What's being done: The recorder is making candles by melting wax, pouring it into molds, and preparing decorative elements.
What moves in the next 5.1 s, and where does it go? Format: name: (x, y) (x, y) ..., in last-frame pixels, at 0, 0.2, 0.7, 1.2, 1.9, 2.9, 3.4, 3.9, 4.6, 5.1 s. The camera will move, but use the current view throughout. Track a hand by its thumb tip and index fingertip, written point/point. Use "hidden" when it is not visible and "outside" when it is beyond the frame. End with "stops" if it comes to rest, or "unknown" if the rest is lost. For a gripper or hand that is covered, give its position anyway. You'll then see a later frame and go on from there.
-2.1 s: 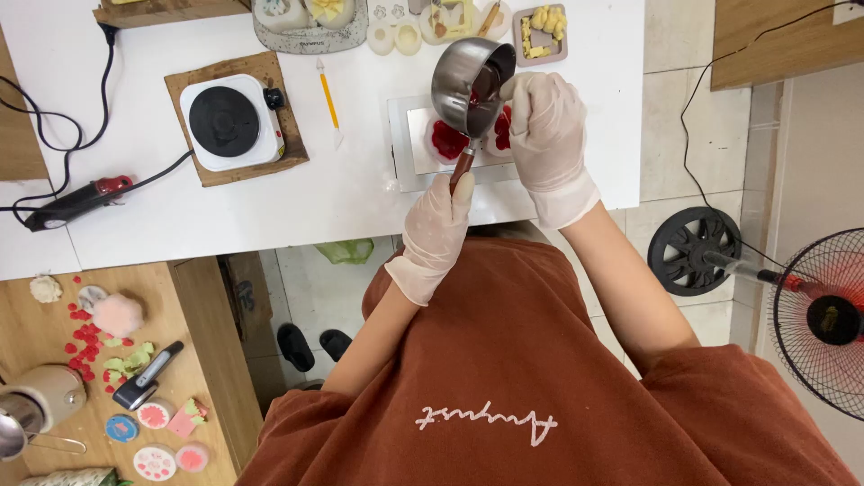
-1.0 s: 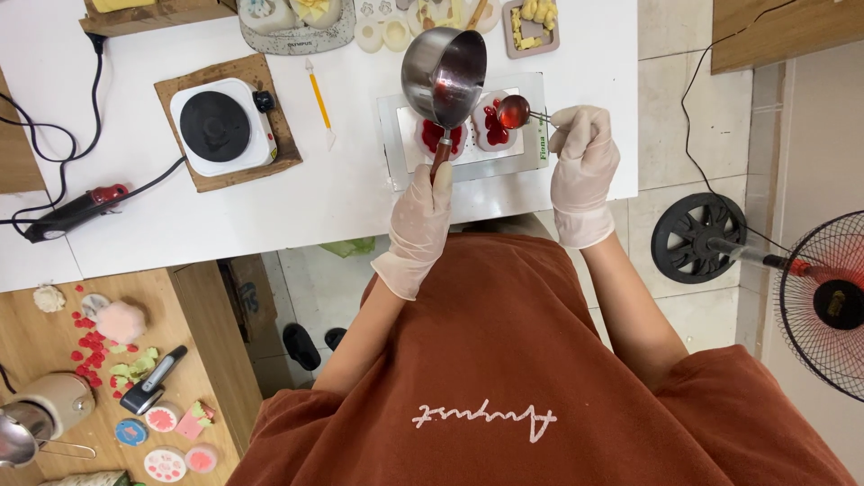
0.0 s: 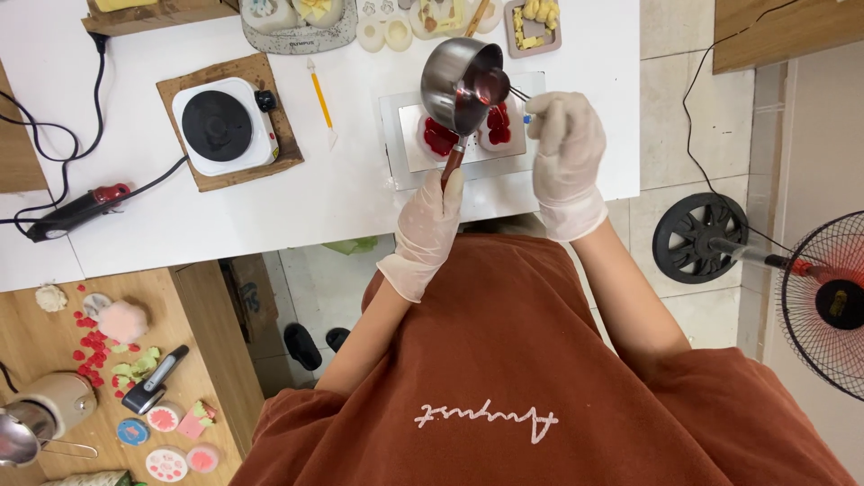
small steel saucepan with wooden handle: (462, 86) (464, 83) (461, 78) (436, 73) (431, 81) (284, 218) (159, 268) (153, 371) (253, 457) (232, 405)
small metal spoon with wire handle: (495, 86) (478, 91) (475, 91) (525, 106) (512, 110) (292, 210) (172, 258) (164, 360) (259, 446) (240, 394)
left hand: (453, 188)/(454, 175) (466, 181)/(449, 188) (452, 186)/(457, 168) (436, 183)/(438, 159) (433, 191)/(437, 161) (328, 275)/(368, 284) (199, 313)/(242, 323) (197, 406)/(233, 407) (299, 477)/(335, 471) (273, 453)/(307, 434)
right hand: (552, 103)/(537, 109) (491, 104)/(491, 106) (568, 62)/(540, 84) (584, 119)/(571, 126) (556, 131)/(545, 139) (416, 208)/(391, 171) (311, 249)/(303, 234) (245, 324)/(242, 317) (305, 339)/(302, 338) (305, 406)/(318, 410)

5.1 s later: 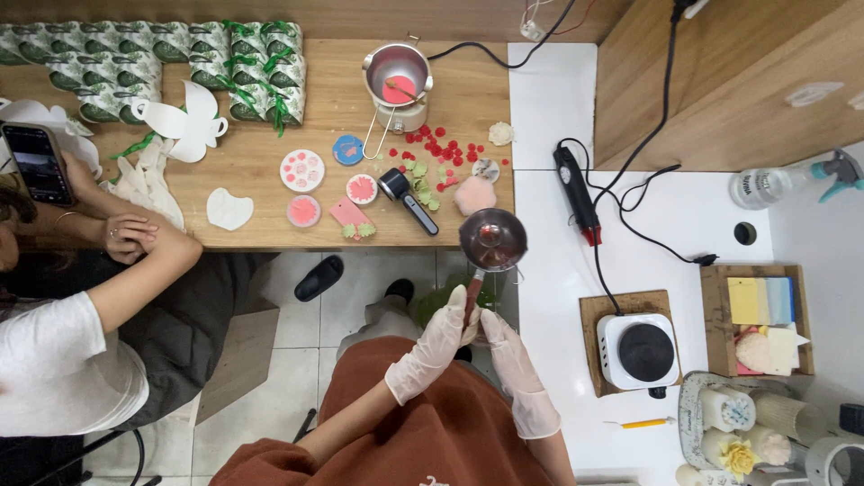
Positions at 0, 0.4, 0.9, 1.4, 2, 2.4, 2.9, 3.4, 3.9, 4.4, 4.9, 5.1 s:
small steel saucepan with wooden handle: (493, 240) (490, 209) (505, 172) (597, 70) (730, 182) (717, 185) (710, 176) stops
small metal spoon with wire handle: (493, 239) (486, 205) (499, 167) (593, 70) (729, 177) (718, 188) stops
left hand: (459, 295)/(473, 326) (445, 254)/(447, 273) (441, 204)/(444, 232) (527, 68)/(488, 102) (696, 182)/(650, 203) (692, 196)/(653, 217) (688, 174)/(652, 204) (675, 134)/(654, 145) (807, 135)/(811, 128) (802, 261)/(808, 248) (776, 384)/(795, 359) (765, 383)/(782, 358)
right hand: (490, 313)/(468, 312) (453, 252)/(433, 251) (454, 200)/(435, 199) (505, 193)/(484, 181) (618, 275)/(595, 262) (666, 294)/(639, 279) (680, 294)/(652, 276) (657, 300)/(635, 286) (660, 306)/(660, 296) outside outside (766, 478)/outside

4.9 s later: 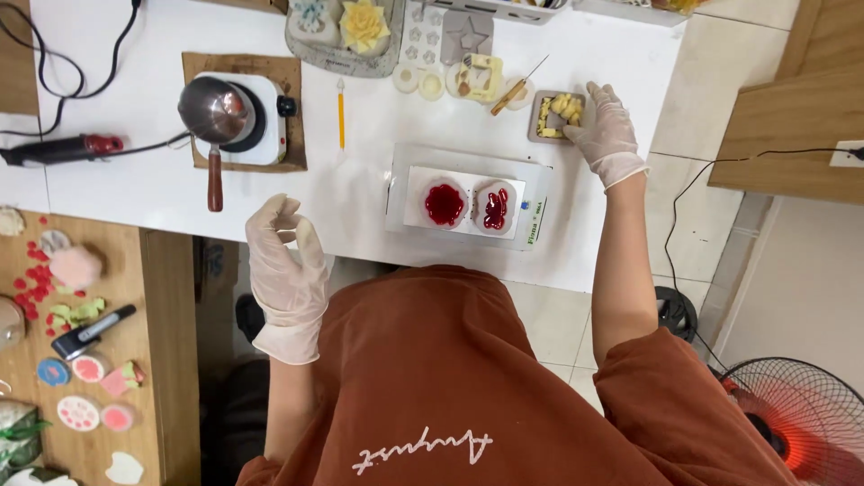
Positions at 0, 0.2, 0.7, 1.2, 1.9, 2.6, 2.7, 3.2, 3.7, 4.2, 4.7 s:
yellow molded wax piece: (567, 108) (567, 102) (594, 84) (603, 128) (606, 117) (526, 75) (456, 106) (296, 152) hidden hidden hidden
left hand: (308, 223)/(287, 198) (313, 227)/(291, 204) (320, 227)/(297, 203) (330, 228)/(304, 204) (341, 232)/(314, 210) (375, 183)/(386, 168) (383, 176)/(382, 141) (290, 180)/(283, 182) (133, 110)/(154, 117) (153, 99)/(179, 120) (165, 95)/(191, 128)
right hand: (570, 130)/(594, 84) (555, 123)/(578, 80) (578, 92)/(594, 77) (596, 111)/(601, 113) (615, 83)/(598, 103) (562, 54)/(526, 43) (490, 81)/(463, 60) (318, 134)/(317, 141) (194, 83)/(195, 100) (216, 94)/(207, 103) (204, 95)/(202, 108)

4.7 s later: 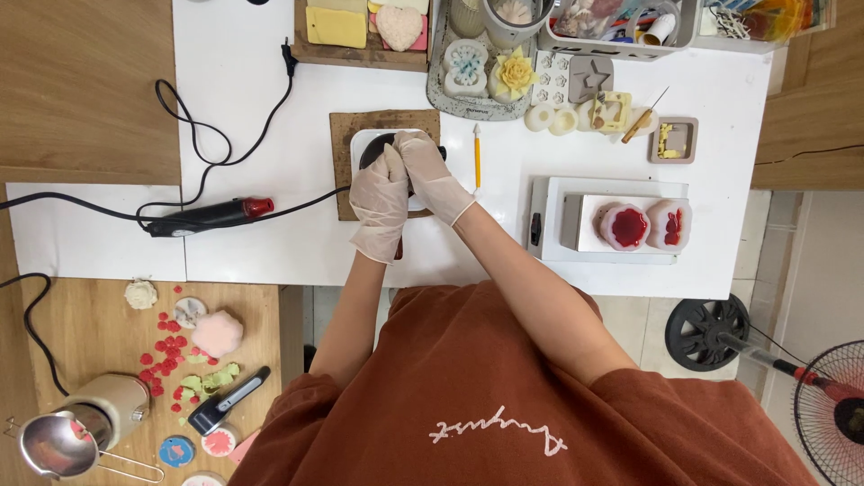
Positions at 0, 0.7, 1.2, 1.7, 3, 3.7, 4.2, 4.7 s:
yellow molded wax piece: hidden (405, 140) (589, 126) (782, 111) (546, 141) (465, 162) (423, 173) hidden
left hand: (395, 146)/(403, 174) (356, 143)/(386, 144) (421, 144)/(433, 140) (457, 159)/(437, 171) (513, 161)/(532, 156) (423, 144)/(424, 146) (430, 149)/(435, 162) (434, 143)/(415, 135)
right hand: (397, 143)/(398, 155) (380, 138)/(383, 138) (429, 154)/(427, 139) (759, 120)/(767, 114) (569, 108)/(546, 130) (428, 144)/(420, 116) (417, 151)/(418, 124) (404, 159)/(412, 141)

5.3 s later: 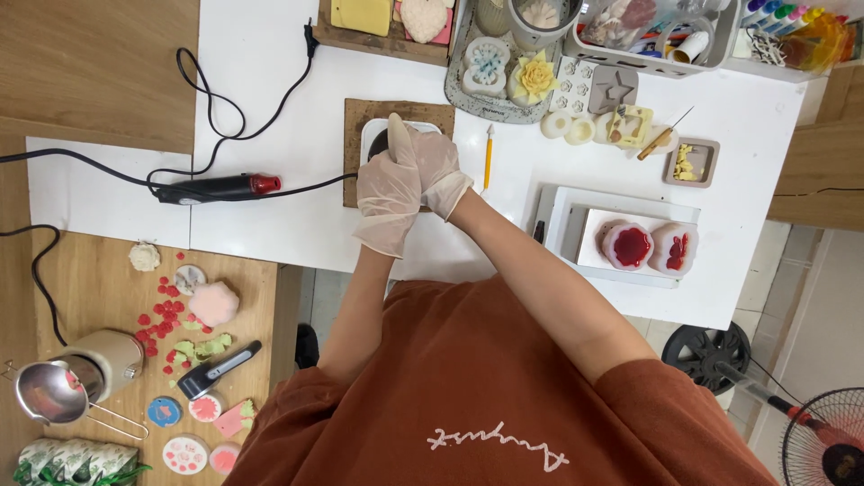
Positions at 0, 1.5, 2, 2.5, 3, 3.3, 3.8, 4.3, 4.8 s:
yellow molded wax piece: hidden (373, 164) (365, 165) (360, 163) (374, 154) (396, 152) (431, 132) (775, 155) (711, 157)
left hand: (402, 133)/(407, 168) (352, 140)/(381, 169) (342, 141)/(372, 169) (336, 141)/(369, 168) (348, 135)/(385, 150) (370, 128)/(411, 133) (364, 124)/(414, 129) (410, 136)/(409, 143) (432, 149)/(423, 156)
right hand: (383, 148)/(394, 132) (401, 108)/(396, 137) (421, 169)/(411, 165) (427, 167)/(413, 162) (407, 145)/(392, 118) (394, 146)/(396, 128) (443, 121)/(441, 118) (808, 148)/(801, 149) (735, 154)/(732, 157)

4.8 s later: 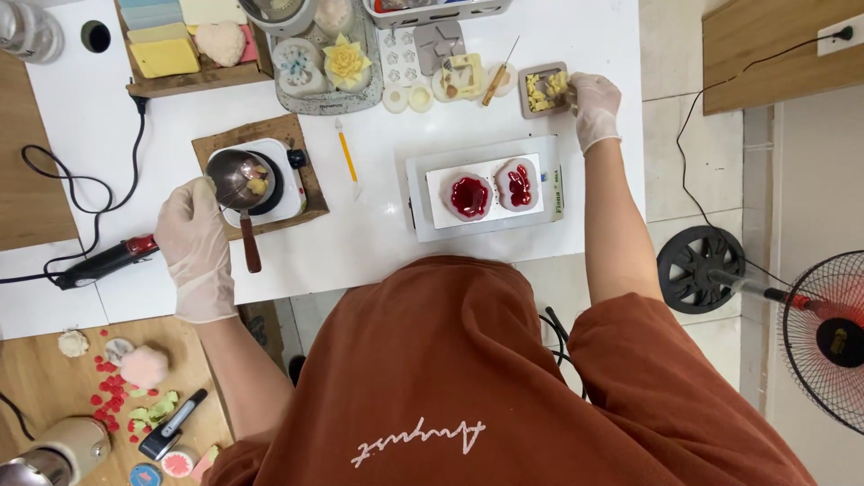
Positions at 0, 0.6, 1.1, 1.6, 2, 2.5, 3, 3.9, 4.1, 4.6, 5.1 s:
small steel saucepan with wooden handle: (239, 181) (239, 181) (239, 181) (239, 181) (239, 181) (239, 181) (239, 181) (210, 196) (221, 188) (204, 188) (205, 190)
small metal spoon with wire handle: (250, 173) (250, 173) (250, 173) (250, 173) (250, 173) (250, 173) (250, 173) (215, 182) (213, 179) (234, 173) (211, 189)
yellow molded wax piece: (553, 86) (542, 86) (523, 99) stops
left hand: (203, 182)/(213, 188) (210, 205)/(217, 213) (167, 255)/(179, 256) (260, 305)/(271, 299) (285, 313)/(293, 311) (339, 279)/(336, 283) (345, 326)/(338, 342) (216, 251)/(242, 264) (206, 243)/(226, 261) (183, 244)/(205, 251) (186, 246)/(208, 255)
right hand: (572, 77)/(572, 80) (558, 78)/(563, 80) (473, 84)/(471, 77) (249, 267)/(255, 252) (254, 280)/(264, 268) (284, 274)/(293, 261) (301, 299)/(304, 287) (166, 217)/(178, 201) (156, 186)/(169, 176) (213, 177)/(220, 179) (184, 181)/(187, 175)

